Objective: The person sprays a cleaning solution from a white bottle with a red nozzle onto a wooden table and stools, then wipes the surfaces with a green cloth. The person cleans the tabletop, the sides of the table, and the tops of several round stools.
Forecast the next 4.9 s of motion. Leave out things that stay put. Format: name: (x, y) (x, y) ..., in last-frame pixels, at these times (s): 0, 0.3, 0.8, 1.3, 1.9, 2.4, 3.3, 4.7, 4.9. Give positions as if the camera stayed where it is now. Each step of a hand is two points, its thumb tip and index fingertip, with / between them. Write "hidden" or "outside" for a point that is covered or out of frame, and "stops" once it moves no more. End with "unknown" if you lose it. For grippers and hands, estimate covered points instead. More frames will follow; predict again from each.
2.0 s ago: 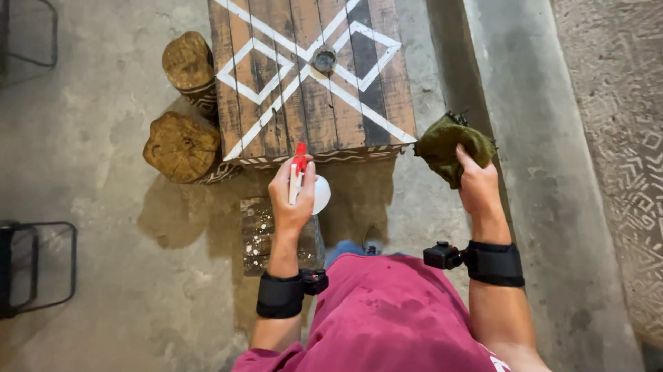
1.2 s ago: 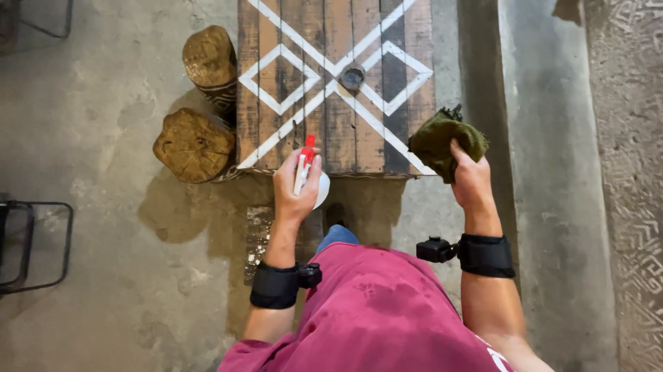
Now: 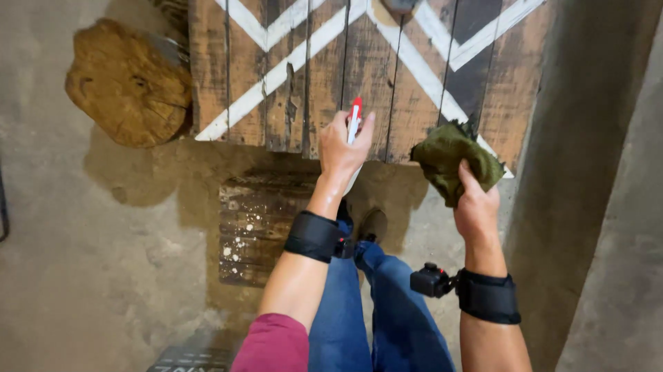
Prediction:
white spray bottle with red nozzle: (354, 126) (357, 133) (339, 136) (298, 85) (277, 60) (275, 57) (282, 54) (297, 116) (297, 119)
green cloth: (455, 161) (453, 150) (460, 94) (397, 52) (357, 4) (297, 2) (382, 25) (375, 62) (409, 65)
left hand: (372, 115)/(356, 121) (374, 125)/(355, 140) (359, 126)/(348, 130) (314, 70)/(305, 67) (286, 44)/(280, 37) (286, 41)/(280, 34) (299, 37)/(290, 35) (307, 102)/(304, 98) (307, 104)/(305, 102)
right hand: (464, 161)/(463, 147) (461, 152)/(462, 139) (448, 102)/(464, 86) (357, 65)/(388, 32) (320, 27)/outside (280, 52)/outside (378, 67)/(378, 17) (378, 91)/(372, 54) (403, 101)/(408, 62)

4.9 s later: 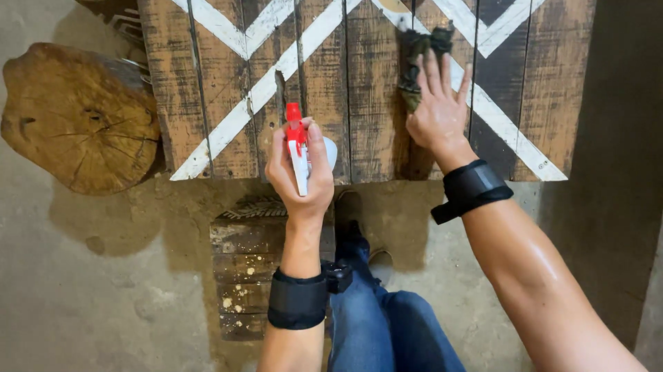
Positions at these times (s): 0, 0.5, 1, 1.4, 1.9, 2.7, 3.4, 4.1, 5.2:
white spray bottle with red nozzle: (300, 149) (276, 172) (279, 193) (305, 204) (299, 205) (255, 220) (371, 222) (522, 99) (544, 79)
green cloth: (423, 62) (384, 84) (323, 111) (394, 98) (415, 130) (308, 132) (418, 176) (529, 131) (598, 97)
left hand: (313, 128)/(308, 124) (285, 153)/(283, 148) (290, 174)/(288, 169) (319, 186)/(313, 181) (311, 189)/(308, 184) (262, 201)/(261, 194) (395, 201)/(386, 190) (566, 91)/(537, 81) (584, 72)/(546, 85)
right hand: (419, 106)/(421, 58) (346, 118)/(361, 75) (321, 153)/(305, 115) (400, 140)/(391, 103) (391, 163)/(408, 127) (294, 186)/(277, 147) (469, 164)/(431, 160) (591, 128)/(539, 118) (648, 88)/(598, 85)

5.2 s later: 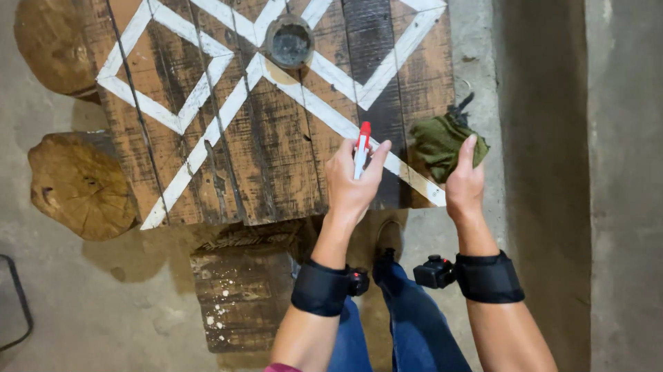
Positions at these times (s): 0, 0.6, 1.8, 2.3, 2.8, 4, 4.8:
white spray bottle with red nozzle: (362, 151) (283, 103) (265, 108) (282, 94) (289, 113) (303, 132) (314, 170)
green cloth: (445, 145) (424, 55) (327, 43) (355, 12) (453, 0) (361, 54) (430, 65)
round glass ashtray: (289, 43) (289, 43) (263, 42) (258, 44) stops
left hand: (386, 145)/(368, 153) (303, 88)/(293, 93) (280, 92)/(274, 97) (298, 79)/(294, 83) (305, 98)/(303, 102) (321, 120)/(314, 121) (330, 156)/(326, 159)
right hand: (472, 139)/(450, 133) (390, 33)/(423, 19) (291, 62)/(293, 21) (347, 37)/outside (436, 13)/outside (350, 82)/(353, 48) (398, 77)/(419, 47)

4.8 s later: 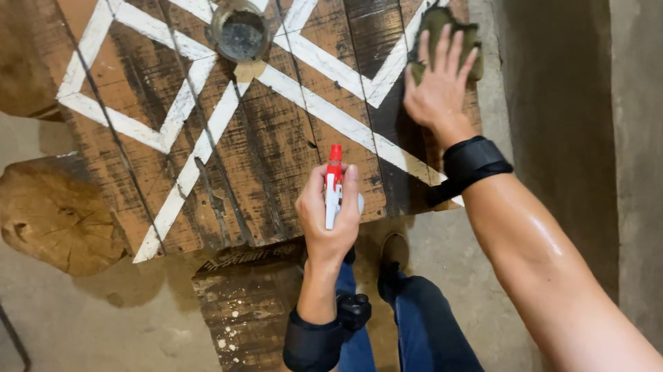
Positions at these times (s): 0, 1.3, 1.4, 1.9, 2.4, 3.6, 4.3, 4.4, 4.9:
white spray bottle with red nozzle: (335, 187) (327, 208) (336, 219) (343, 265) (314, 258) (360, 266) (318, 269) (320, 270) (360, 292)
green cloth: (445, 46) (407, 77) (432, 72) (471, 99) (401, 109) (468, 119) (403, 147) (380, 152) (363, 185)
left hand: (353, 169)/(346, 173) (344, 192)/(336, 193) (354, 204)/(345, 205) (359, 250)/(353, 248) (327, 244)/(322, 244) (378, 254)/(371, 252) (333, 257)/(327, 255) (337, 260)/(328, 256) (376, 281)/(369, 276)
right hand: (409, 64)/(430, 27) (398, 109)/(402, 69) (413, 104)/(420, 63) (449, 124)/(473, 84) (362, 128)/(370, 88) (442, 145)/(451, 110) (367, 175)/(374, 142) (352, 189)/(353, 155) (365, 222)/(348, 199)

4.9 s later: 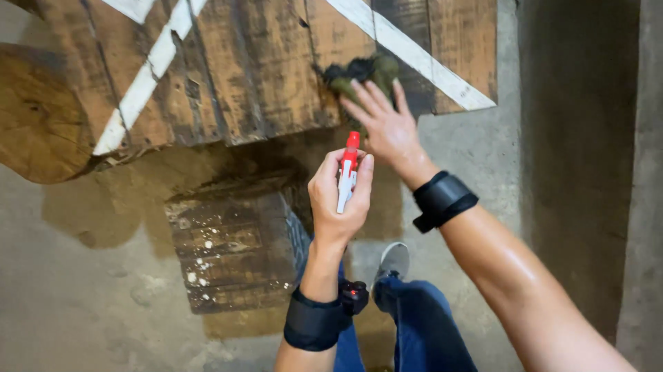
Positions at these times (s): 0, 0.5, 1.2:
white spray bottle with red nozzle: (348, 173) (388, 183) (307, 178)
green cloth: (363, 83) (477, 49) (395, 77)
left hand: (368, 157)/(360, 155) (408, 171)/(399, 171) (325, 161)/(321, 159)
right hand: (362, 132)/(344, 98) (452, 94)/(463, 52) (354, 110)/(362, 73)

